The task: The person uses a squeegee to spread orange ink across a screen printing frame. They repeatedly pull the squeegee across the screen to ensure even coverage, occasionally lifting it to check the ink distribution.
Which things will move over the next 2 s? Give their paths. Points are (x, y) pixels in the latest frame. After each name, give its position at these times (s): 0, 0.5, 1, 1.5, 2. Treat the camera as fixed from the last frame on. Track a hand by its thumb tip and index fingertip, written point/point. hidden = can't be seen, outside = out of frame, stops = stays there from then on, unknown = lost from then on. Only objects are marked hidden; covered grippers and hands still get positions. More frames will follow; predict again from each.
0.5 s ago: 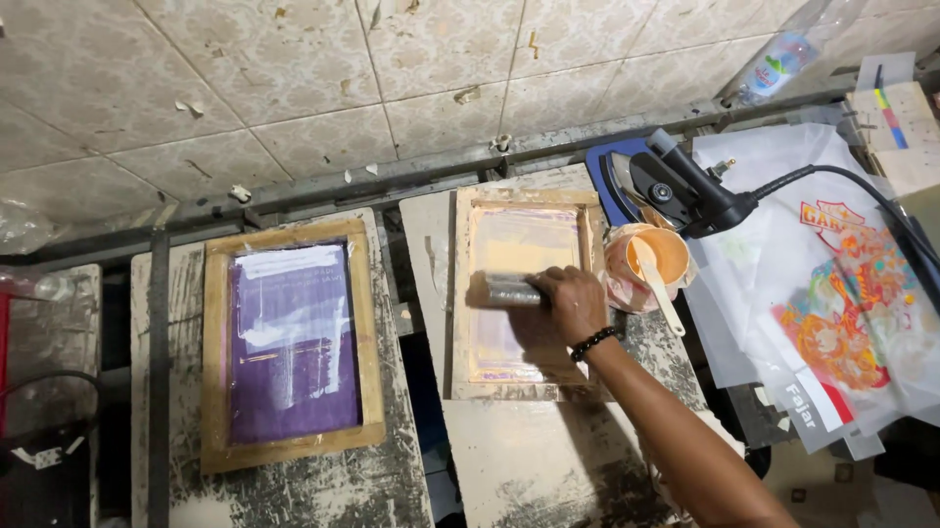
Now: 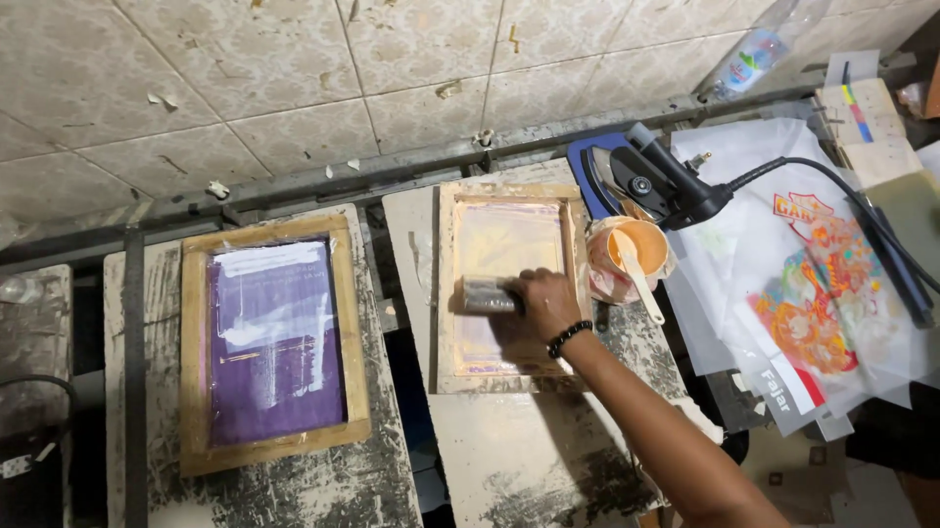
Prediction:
small gray squeegee: (493, 296) (492, 294) (495, 248) (498, 254) (496, 231)
right hand: (517, 298)/(515, 296) (517, 298)/(512, 295) (516, 245)/(515, 249) (521, 271)/(521, 269) (525, 236)/(524, 240)

